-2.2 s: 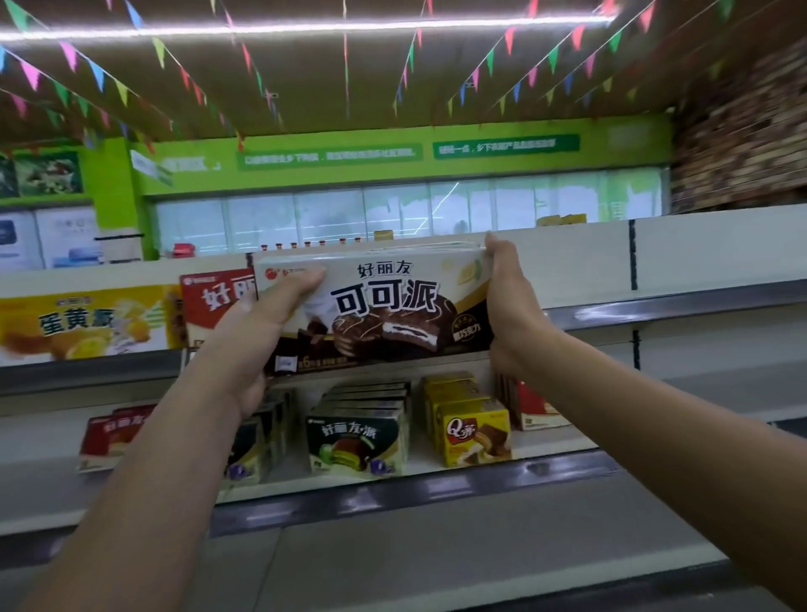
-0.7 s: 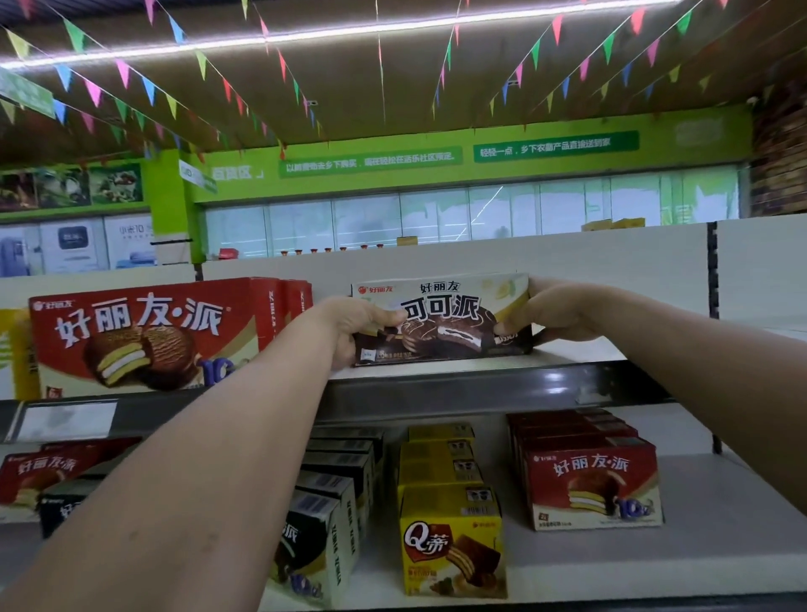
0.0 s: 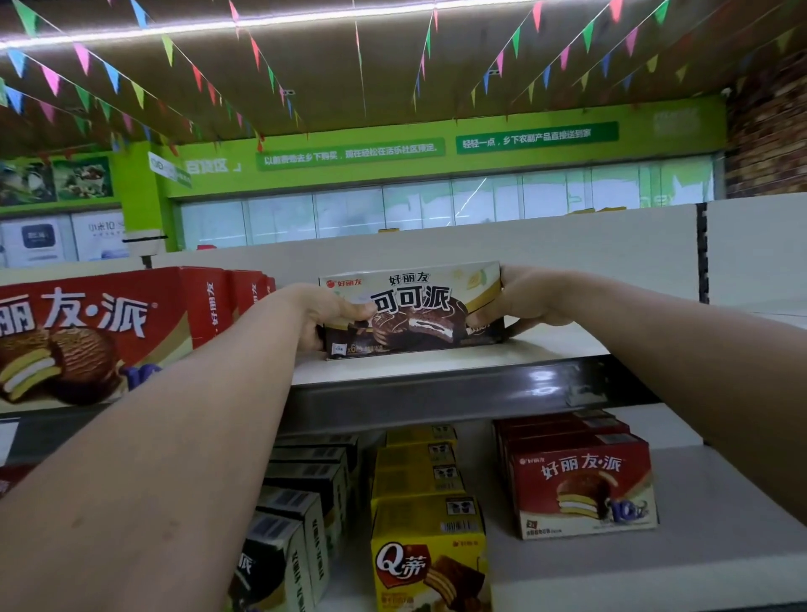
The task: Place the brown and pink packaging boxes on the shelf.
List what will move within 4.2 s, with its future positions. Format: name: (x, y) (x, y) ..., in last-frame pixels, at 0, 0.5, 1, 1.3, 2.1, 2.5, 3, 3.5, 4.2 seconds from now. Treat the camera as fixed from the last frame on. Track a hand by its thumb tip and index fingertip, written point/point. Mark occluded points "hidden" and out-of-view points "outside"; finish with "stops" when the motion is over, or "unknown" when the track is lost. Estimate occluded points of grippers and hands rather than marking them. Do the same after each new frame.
brown and white cocoa pie box: (411, 309) (411, 310) (409, 312) (351, 322) (351, 322) hidden hidden hidden hidden
left hand: (378, 319)/(366, 318) (386, 322)/(350, 305) (360, 337)/(330, 333) (252, 353)/(234, 363) unknown
right hand: (471, 329)/(460, 303) (468, 333)/(463, 315) (451, 346)/(484, 326) (332, 374)/(366, 350) outside unknown

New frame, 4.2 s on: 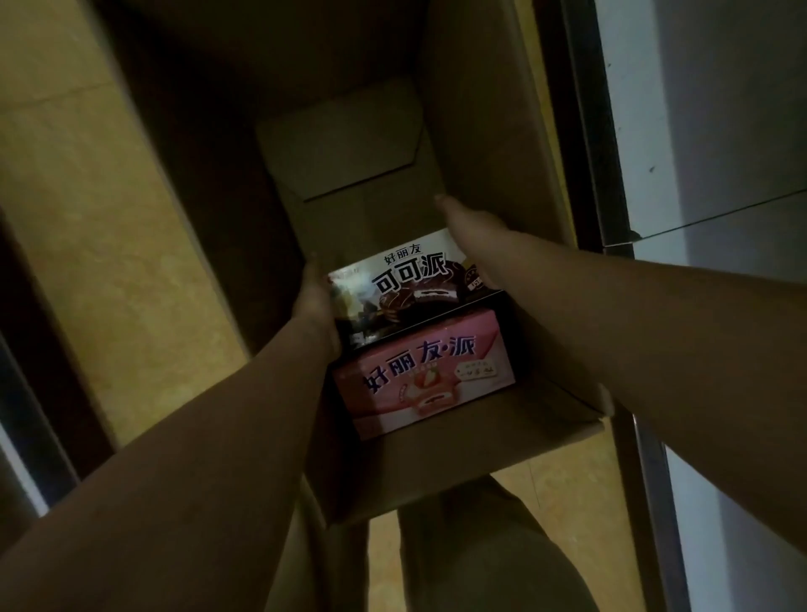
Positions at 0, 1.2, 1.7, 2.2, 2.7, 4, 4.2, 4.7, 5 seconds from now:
brown and white cocoa pie box: (406, 283) (401, 289) (433, 239) hidden hidden hidden hidden hidden hidden
left hand: (320, 245)/(354, 281) (282, 262)/(345, 281) (218, 202)/(341, 235) unknown
right hand: (434, 194)/(452, 229) (426, 187)/(439, 220) outside/(486, 109) unknown

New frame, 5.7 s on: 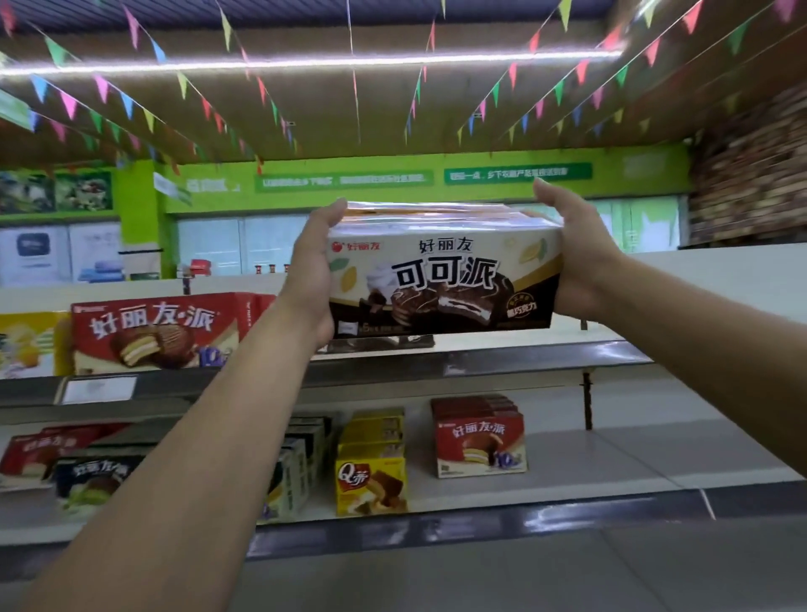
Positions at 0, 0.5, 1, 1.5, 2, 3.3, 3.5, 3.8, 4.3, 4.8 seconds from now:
brown and white cocoa pie box: (444, 279) (517, 290) (515, 307) (516, 307) (515, 303) (372, 311) (366, 320) (367, 326) (366, 326) (359, 336)
orange Q cake boxes: (435, 211) (511, 240) (504, 271) (507, 278) hidden (515, 307) stops
left hand: (350, 210)/(379, 239) (442, 242)/(457, 262) (465, 264)/(471, 282) (473, 279)/(480, 292) (470, 273)/(474, 285) (320, 276)/(329, 287) (317, 287)/(326, 297) (319, 295)/(326, 304) (319, 287)/(326, 297) (314, 248)/(314, 248)
right hand: (527, 189)/(490, 225) (585, 212)/(555, 247) (568, 249)/(544, 280) (550, 273)/(541, 289) (548, 272)/(540, 285) (414, 275)/(412, 289) (406, 286)/(408, 297) (409, 293)/(410, 304) (406, 287)/(410, 299) (385, 273)/(396, 249)

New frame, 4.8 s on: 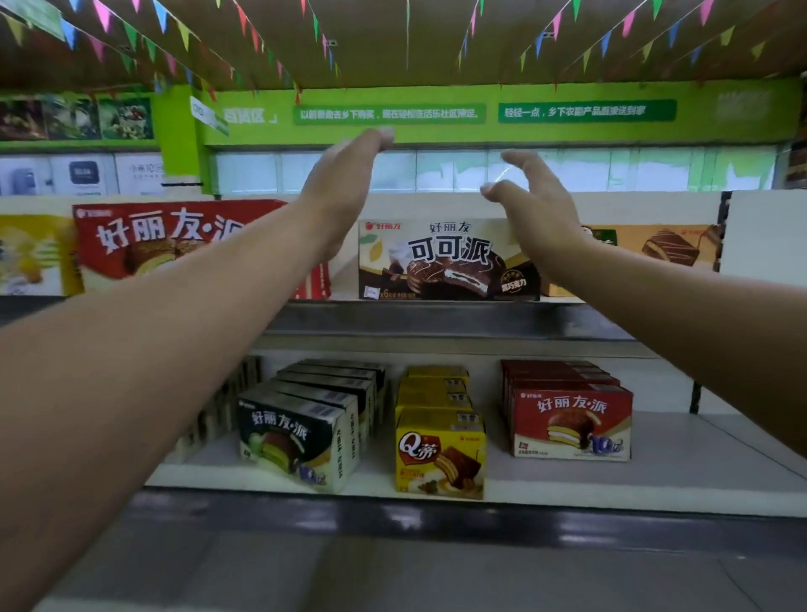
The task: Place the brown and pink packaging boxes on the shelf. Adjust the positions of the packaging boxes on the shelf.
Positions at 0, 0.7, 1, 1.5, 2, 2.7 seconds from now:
left hand: (393, 131)/(387, 140) (186, 238)/(220, 266) outside outside outside outside
right hand: (487, 181)/(502, 149) (277, 361)/(268, 296) (159, 533)/(160, 438) outside outside outside

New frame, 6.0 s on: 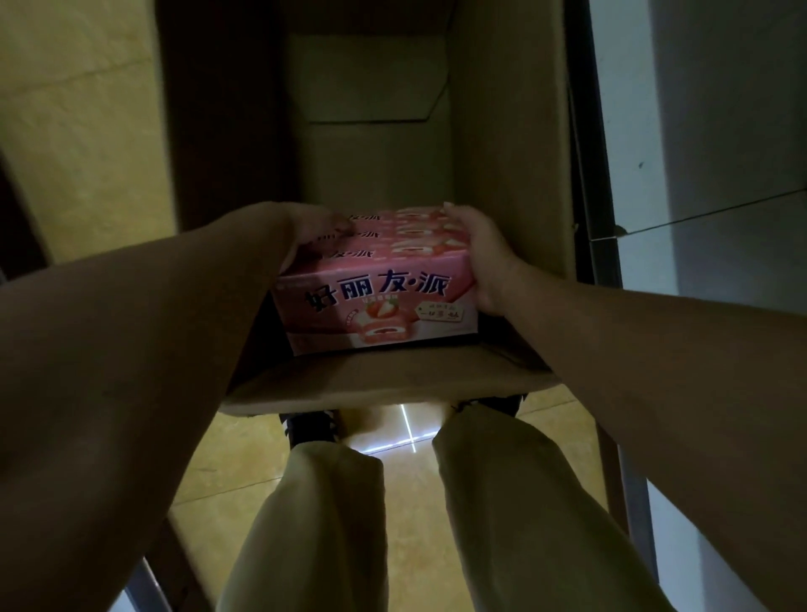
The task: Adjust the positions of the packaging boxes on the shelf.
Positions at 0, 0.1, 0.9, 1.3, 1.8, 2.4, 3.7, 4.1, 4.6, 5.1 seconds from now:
pink strawberry pie boxes: (378, 280) (382, 287) (368, 305) (335, 213) hidden hidden hidden hidden hidden hidden
right hand: (441, 208)/(418, 238) (441, 218)/(421, 241) (448, 237)/(429, 254) (469, 106)/(439, 149) unknown

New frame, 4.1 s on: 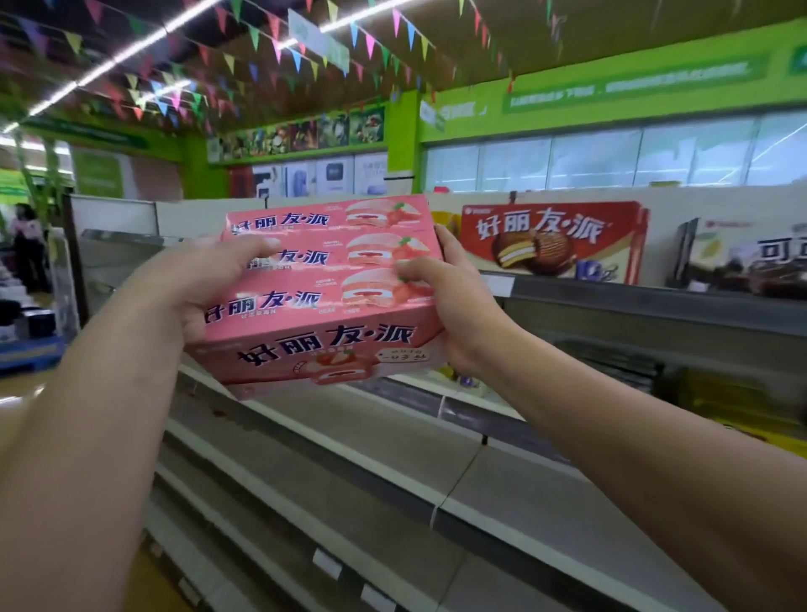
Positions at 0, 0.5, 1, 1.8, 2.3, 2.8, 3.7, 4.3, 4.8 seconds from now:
pink strawberry pie boxes: (322, 300) (503, 194) outside outside outside outside outside outside outside
right hand: (395, 271)/(421, 223) (644, 150)/(661, 88) outside unknown

